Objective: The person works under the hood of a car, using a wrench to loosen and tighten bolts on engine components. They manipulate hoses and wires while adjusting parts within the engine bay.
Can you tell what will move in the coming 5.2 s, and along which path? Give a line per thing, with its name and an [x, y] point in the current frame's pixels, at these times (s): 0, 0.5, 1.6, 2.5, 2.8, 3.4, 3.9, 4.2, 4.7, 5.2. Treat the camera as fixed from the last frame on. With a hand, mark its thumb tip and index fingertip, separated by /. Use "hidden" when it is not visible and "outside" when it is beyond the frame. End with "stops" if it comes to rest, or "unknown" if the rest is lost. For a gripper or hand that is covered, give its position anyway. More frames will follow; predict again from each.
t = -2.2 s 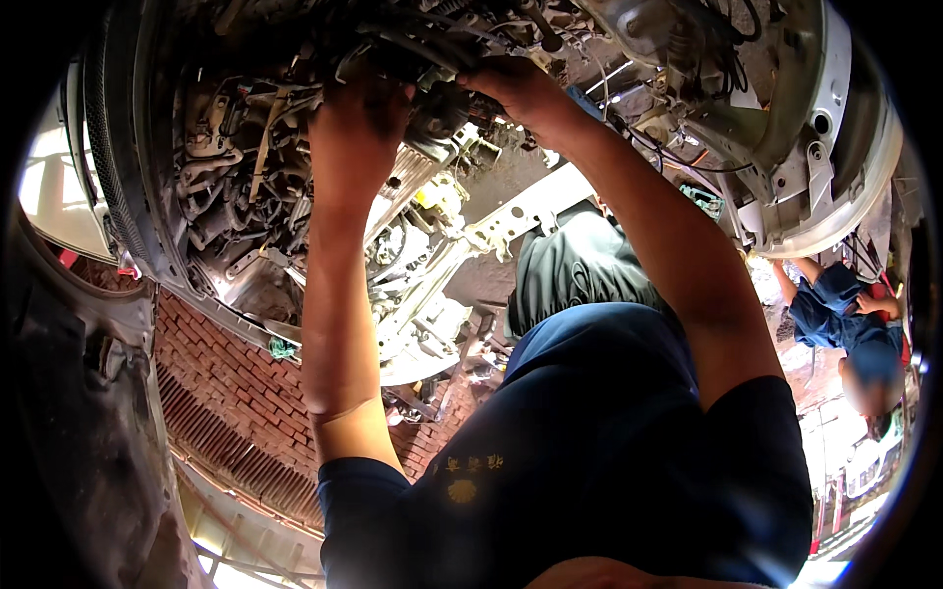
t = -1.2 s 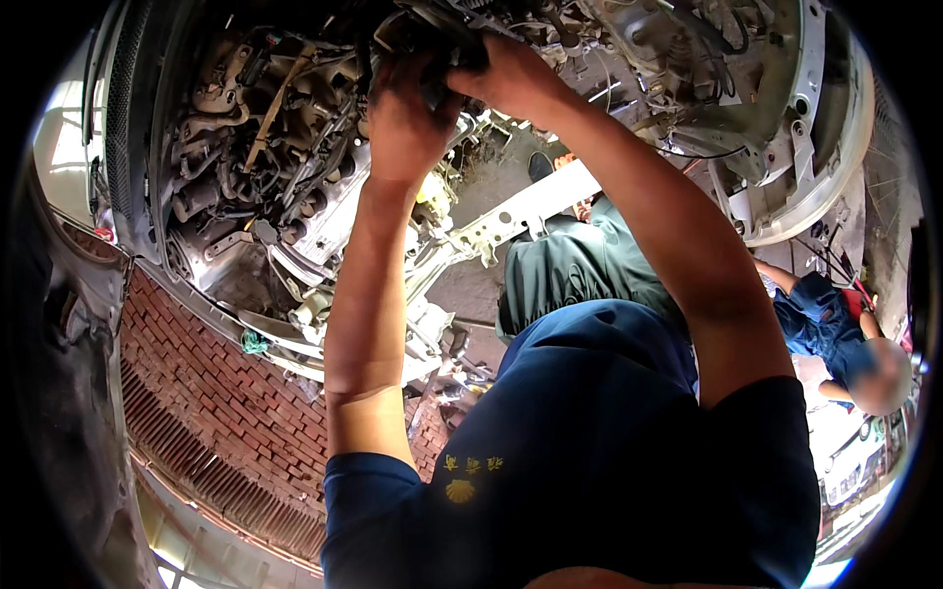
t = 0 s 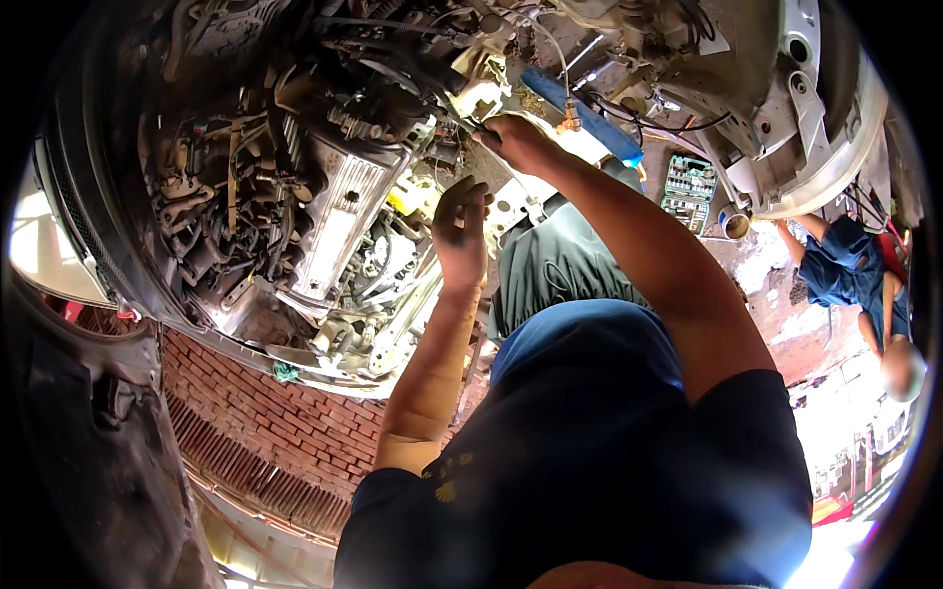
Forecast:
wiring harness bundle with connectors and gray lead: [463, 124] [449, 123] [485, 136] [486, 133] [490, 126] [482, 145] [460, 160] [467, 160] [493, 111] [481, 154]
gray sensor plug on a thin cable: [570, 116] [570, 116] [570, 116] [570, 116] [570, 116] [570, 116] [542, 94] [515, 172] [608, 199] [585, 162]
left hand: [477, 196]/[473, 179] [495, 185]/[483, 164] [524, 197]/[525, 178] [516, 190]/[506, 182] [516, 182]/[511, 182] [492, 192]/[478, 176] [485, 193]/[487, 191] [486, 183]/[491, 175] [498, 97]/[498, 79] [491, 142]/[497, 142]
right hand: [472, 139]/[484, 136] [508, 152]/[502, 143] [362, 82]/[351, 76] [283, 521]/[334, 545] [355, 581]/outside [583, 209]/[613, 211] [531, 99]/[534, 81] [528, 182]/[522, 176] [570, 141]/[561, 132] [577, 165]/[564, 139]

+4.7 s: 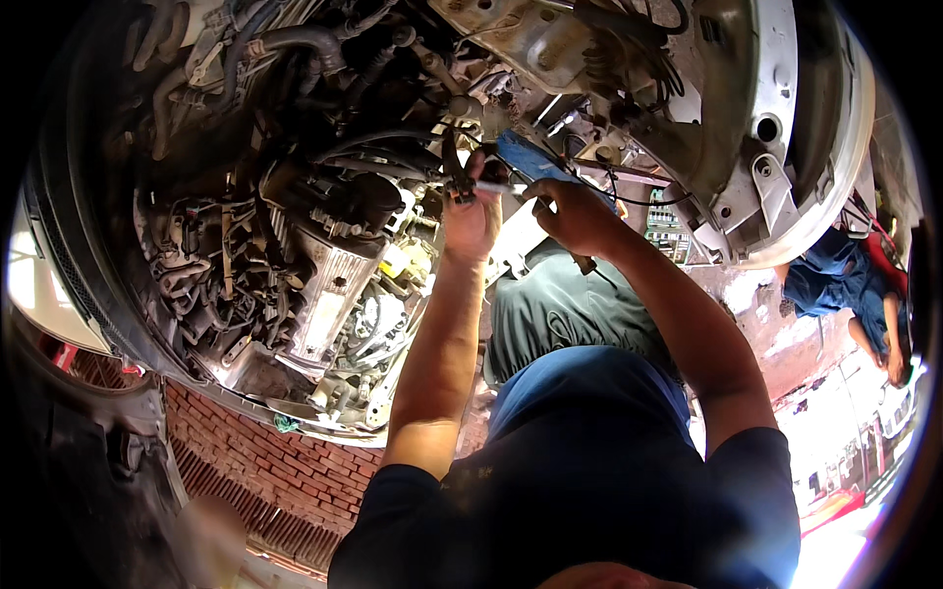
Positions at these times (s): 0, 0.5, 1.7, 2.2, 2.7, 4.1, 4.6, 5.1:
wiring harness bundle with connectors and gray lead: [466, 183] [455, 231] [432, 265] [419, 267] [419, 268] [426, 270] [426, 270] [427, 278]
gray sensor plug on a thin cable: [581, 259] [557, 226] [494, 250] [507, 223] [494, 258] [506, 214] [479, 187] [498, 254]
left hand: [469, 169]/[469, 148] [464, 219]/[470, 217] [442, 267]/[448, 266] [441, 272]/[434, 261] [442, 274]/[435, 261] [448, 275]/[447, 273] [448, 276]/[447, 267] [445, 284]/[439, 263]
right hand: [541, 208]/[533, 197] [548, 231]/[535, 205] [485, 262]/[486, 255] [494, 224]/[490, 210] [491, 262]/[488, 259] [465, 309]/[467, 276] [464, 197]/[475, 177] [516, 238]/[500, 232]

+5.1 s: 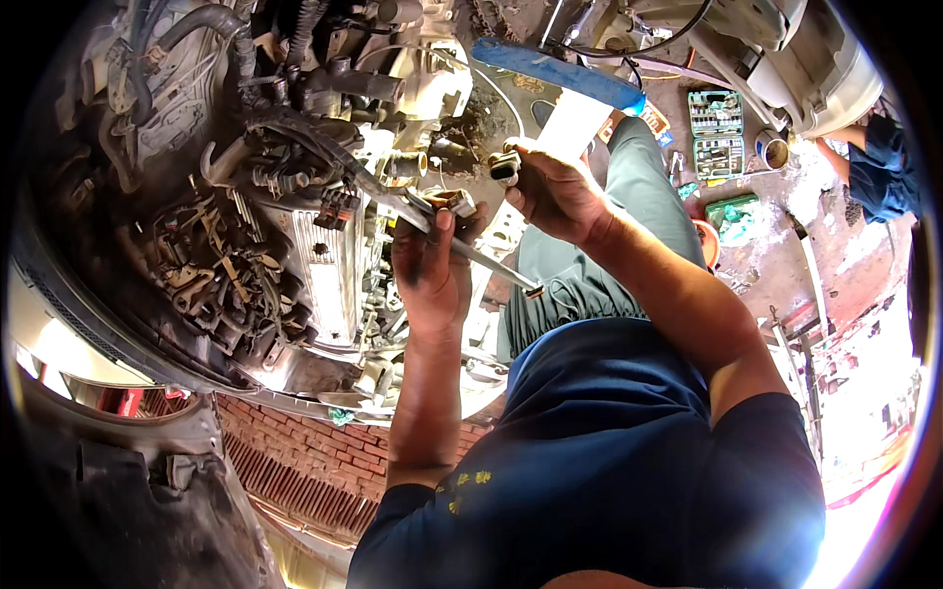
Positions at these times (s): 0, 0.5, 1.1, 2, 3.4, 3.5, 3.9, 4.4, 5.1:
wiring harness bundle with connectors and gray lead: [423, 216] [419, 207] [386, 167] [401, 154] [421, 134] [426, 122] [412, 120] [433, 105] [427, 109]
gray sensor plug on a thin cable: [504, 166] [497, 125] [528, 131] [538, 40] [591, 115] [570, 156] [501, 122] [481, 142] [465, 128]
left hand: [446, 219]/[435, 196] [447, 207]/[444, 193] [405, 210]/[383, 174] [393, 175]/[397, 162] [418, 179]/[416, 172] [419, 173]/[416, 166] [405, 178]/[408, 146] [409, 136]/[430, 123] [407, 144]/[424, 127]
right hand: [525, 144]/[504, 143] [520, 135]/[492, 130] [544, 151]/[528, 128] [505, 58]/[508, 20] [623, 172]/[545, 116] [610, 263]/[516, 159] [485, 191]/[488, 147] [483, 190]/[504, 157] [470, 164]/[501, 150]

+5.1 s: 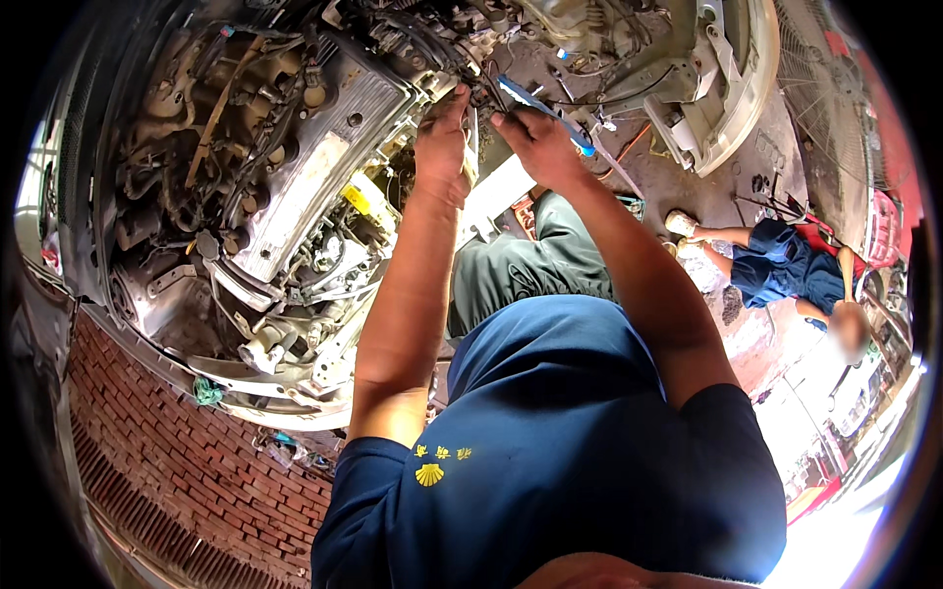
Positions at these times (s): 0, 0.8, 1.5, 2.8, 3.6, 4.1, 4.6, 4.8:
wiring harness bundle with connectors and gray lead: [467, 88] [467, 97] [471, 104] [445, 84] [455, 71] stops
gray sensor plug on a thin cable: [495, 106] [493, 111] [491, 112] outside [612, 62] [586, 84] [553, 88] [557, 72]
left hand: [460, 92]/[468, 93] [452, 92]/[465, 91] [457, 94]/[467, 91] [450, 103]/[458, 108] [400, 22]/[401, 22] [377, 48]/[382, 51] [404, 19]/[406, 15] [413, 26]/[417, 22]
right hand: [495, 123]/[510, 130] [490, 119]/[506, 133] [498, 119]/[513, 135] outside [585, 63]/[582, 40] [582, 98]/[576, 71] [548, 90]/[548, 86] [547, 66]/[547, 61]

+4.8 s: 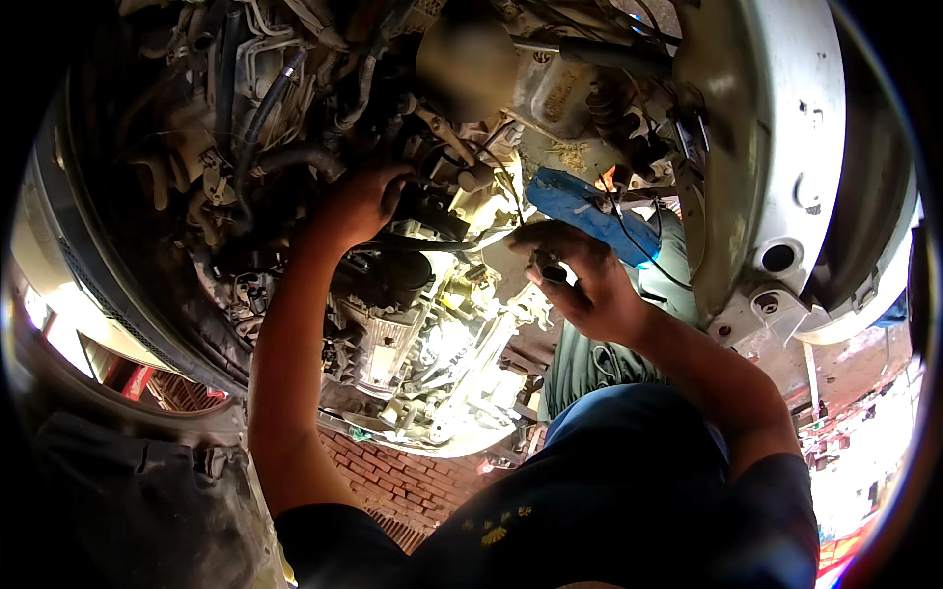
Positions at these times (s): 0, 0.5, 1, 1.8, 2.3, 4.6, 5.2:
gray sensor plug on a thin cable: [550, 269] [498, 294] [417, 232] [506, 246] [564, 268] hidden hidden
black wiring connector: [395, 188] [374, 215] [382, 224] hidden hidden hidden hidden
left hand: [402, 184]/[406, 169] [364, 225]/[387, 196] [373, 237]/[389, 201] [321, 252]/[314, 226] [250, 243]/[236, 228] [323, 143]/[323, 129] [350, 117]/[348, 100]
right hand: [535, 267]/[537, 253] [507, 312]/[501, 290] [439, 253]/[445, 219] [515, 260]/[512, 238] [577, 277]/[551, 248] unknown

